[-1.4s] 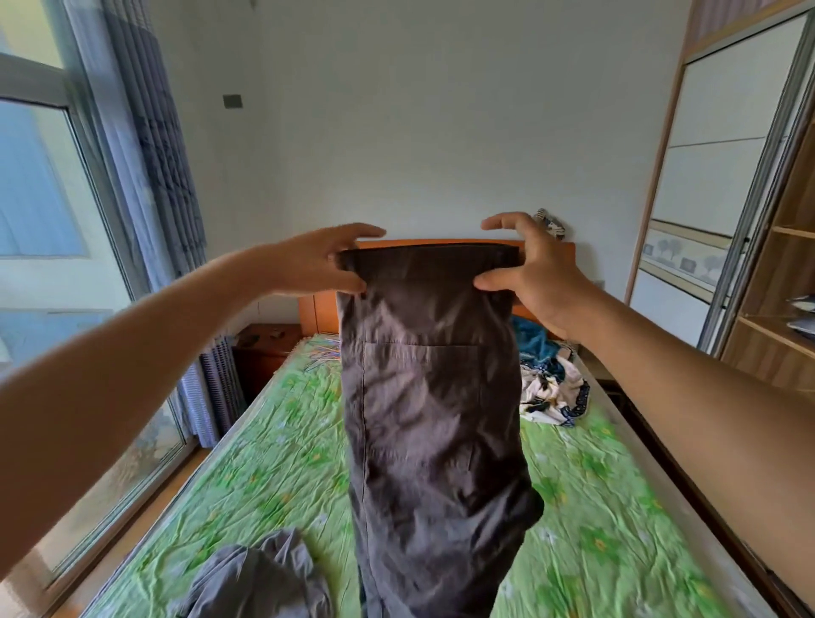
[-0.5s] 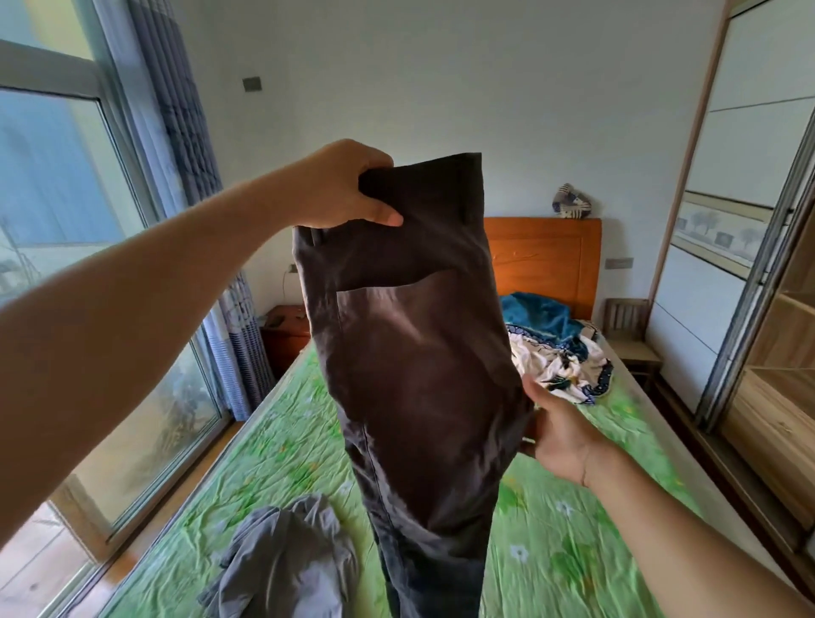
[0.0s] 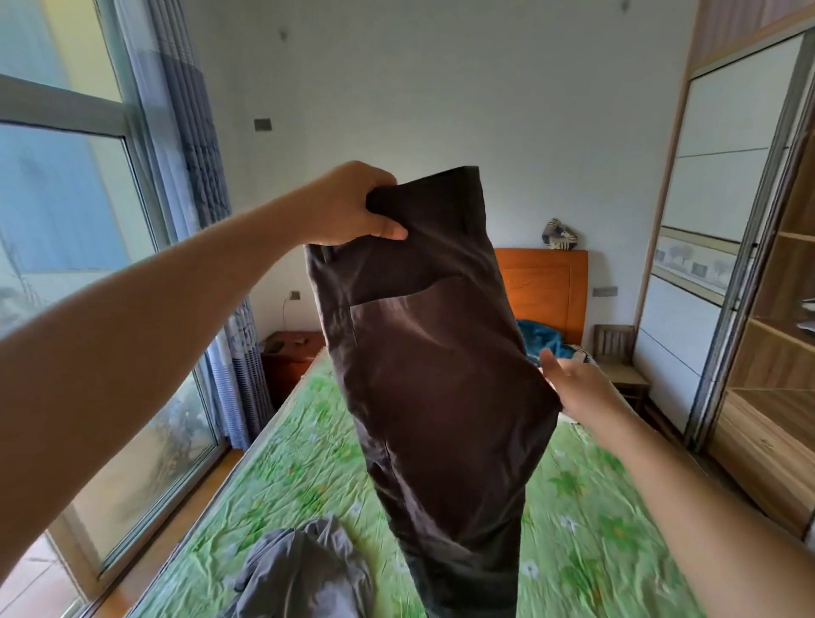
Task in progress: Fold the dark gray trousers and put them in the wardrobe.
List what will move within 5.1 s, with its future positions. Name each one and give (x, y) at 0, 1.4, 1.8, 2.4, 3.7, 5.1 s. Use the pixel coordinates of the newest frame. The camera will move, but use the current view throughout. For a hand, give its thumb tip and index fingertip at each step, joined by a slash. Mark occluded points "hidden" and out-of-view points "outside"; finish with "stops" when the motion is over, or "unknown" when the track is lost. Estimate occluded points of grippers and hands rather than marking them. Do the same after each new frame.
dark gray trousers: (439, 395) (524, 496) (506, 537) (484, 516) outside (489, 609)
left hand: (402, 237)/(392, 221) (468, 401)/(470, 390) (454, 469)/(460, 465) (457, 436)/(450, 420) outside outside
right hand: (535, 345)/(538, 384) (543, 401)/(557, 405) (519, 467)/(521, 463) (492, 437)/(508, 427) outside outside

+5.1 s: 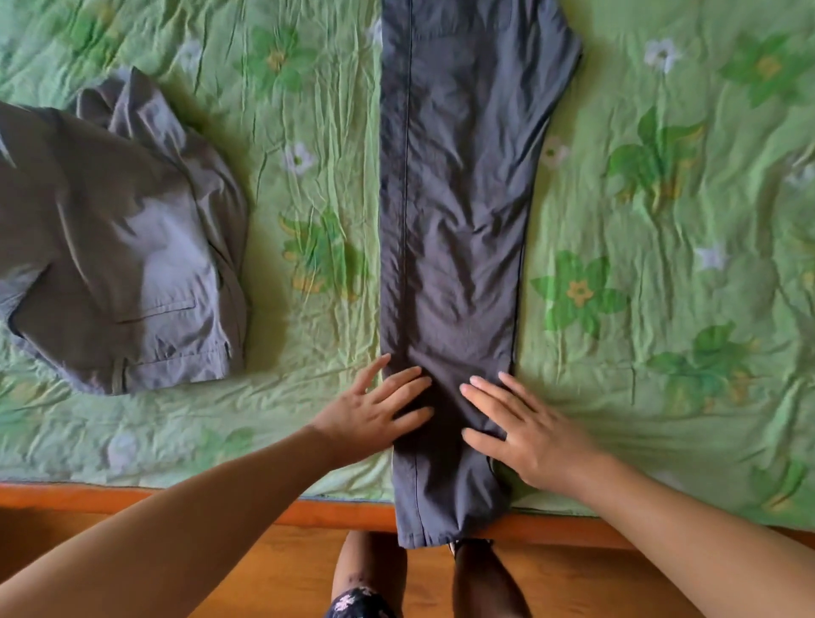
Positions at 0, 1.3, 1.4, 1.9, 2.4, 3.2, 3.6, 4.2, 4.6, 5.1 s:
dark gray trousers: (458, 229) (457, 191) (459, 202) (465, 209) (466, 146) (467, 212) (460, 195) (462, 205) (467, 183) (464, 182)
left hand: (393, 415)/(422, 404) (399, 349)/(399, 331) (396, 361)/(401, 344) (411, 309)/(409, 300) (420, 220)/(419, 229) (415, 350)/(398, 316) (400, 300)/(399, 264) (425, 198)/(415, 156) (448, 63)/(434, 18) (426, 72)/(408, 47)
right hand: (496, 431)/(473, 428) (477, 329)/(488, 315) (488, 330)/(488, 332) (486, 308)/(487, 314) (495, 215)/(488, 241) (496, 324)/(514, 291) (508, 256)/(499, 224) (461, 208)/(467, 161) (458, 67)/(467, 21) (465, 69)/(483, 36)

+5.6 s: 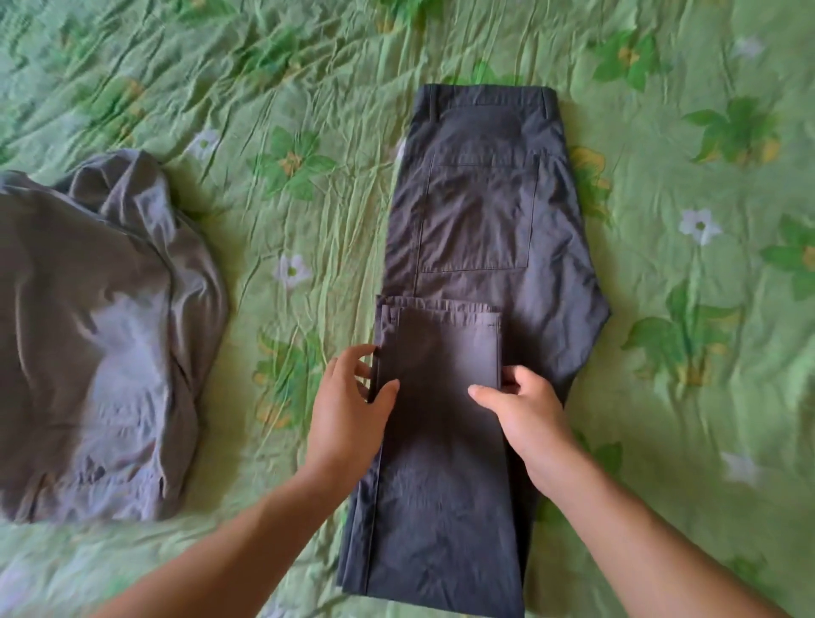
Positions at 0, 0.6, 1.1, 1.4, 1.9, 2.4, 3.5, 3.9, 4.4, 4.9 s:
dark gray trousers: (465, 344) (468, 335) (473, 303) (474, 306) (466, 369) (463, 376) (468, 347) (470, 352) (478, 306) (478, 271)
left hand: (393, 379)/(375, 346) (406, 333)/(393, 346) (398, 375)/(399, 369) (381, 461)/(385, 455) (381, 524)/(379, 529) (403, 288)/(405, 285) (357, 491)/(354, 485) (329, 496)/(390, 462) (381, 402)/(389, 383) (402, 315)/(404, 294)
right hand: (468, 392)/(479, 383) (487, 347)/(507, 314) (492, 386)/(497, 380) (499, 453)/(518, 468) (492, 526)/(504, 549) (492, 301)/(507, 316) (519, 491)/(528, 469) (583, 533)/(519, 481) (560, 396)/(551, 392) (531, 344)/(510, 332)

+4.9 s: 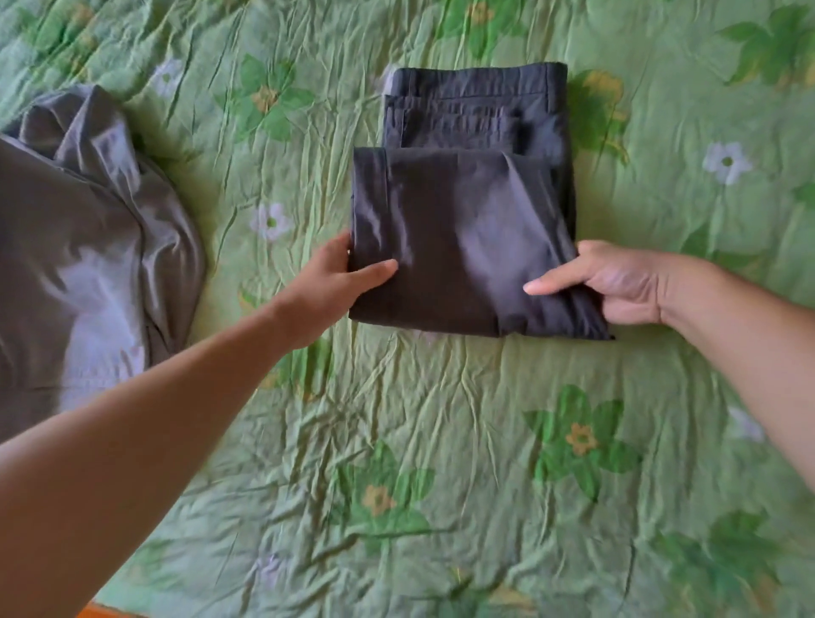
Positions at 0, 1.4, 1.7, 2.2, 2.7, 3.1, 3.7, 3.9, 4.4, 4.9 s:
dark gray trousers: (474, 217) (467, 359) (462, 355) (465, 360) (467, 387) (546, 141) (470, 295) (470, 294) (469, 298) (494, 331)
left hand: (392, 268)/(393, 244) (395, 264)/(386, 262) (415, 360)/(407, 293) (427, 309)/(423, 249) (410, 285)/(402, 277) (411, 213)/(442, 144) (438, 303)/(433, 246) (437, 301)/(431, 248) (442, 273)/(430, 214) (416, 333)/(416, 257)
right hand: (531, 296)/(509, 284) (531, 285)/(539, 292) (490, 369)/(502, 311) (486, 311)/(508, 248) (536, 307)/(545, 299) (662, 223)/(689, 169) (462, 304)/(487, 242) (458, 299)/(483, 240) (489, 267)/(515, 215) (570, 342)/(559, 282)

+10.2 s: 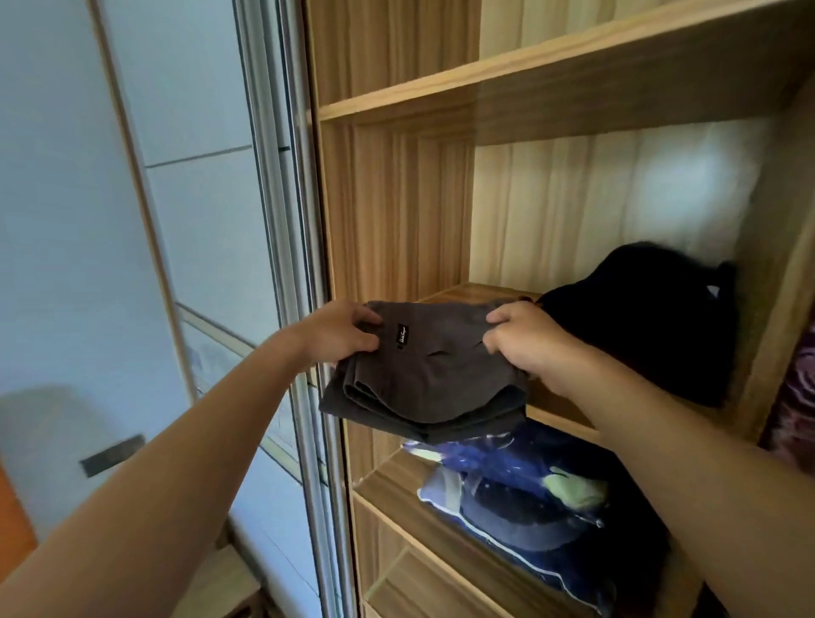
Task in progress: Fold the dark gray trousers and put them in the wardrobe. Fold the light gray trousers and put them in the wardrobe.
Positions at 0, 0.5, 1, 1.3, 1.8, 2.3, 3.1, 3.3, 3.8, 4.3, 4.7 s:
dark gray trousers: (430, 367) (437, 308) (434, 311) (455, 301) (472, 293) (446, 296) (446, 296) (446, 296) hidden hidden hidden
left hand: (375, 345)/(385, 327) (400, 282)/(414, 273) (403, 336)/(419, 313) (421, 318)/(432, 301) (436, 309)/(445, 289) (415, 320)/(410, 324) (507, 424)/(502, 416) (546, 524)/(542, 505) outside unknown
right hand: (488, 343)/(494, 325) (481, 297)/(481, 292) (442, 343)/(455, 320) (455, 327)/(467, 311) (468, 313)/(484, 302) (475, 336)/(487, 334) (560, 484)/(597, 498) outside unknown

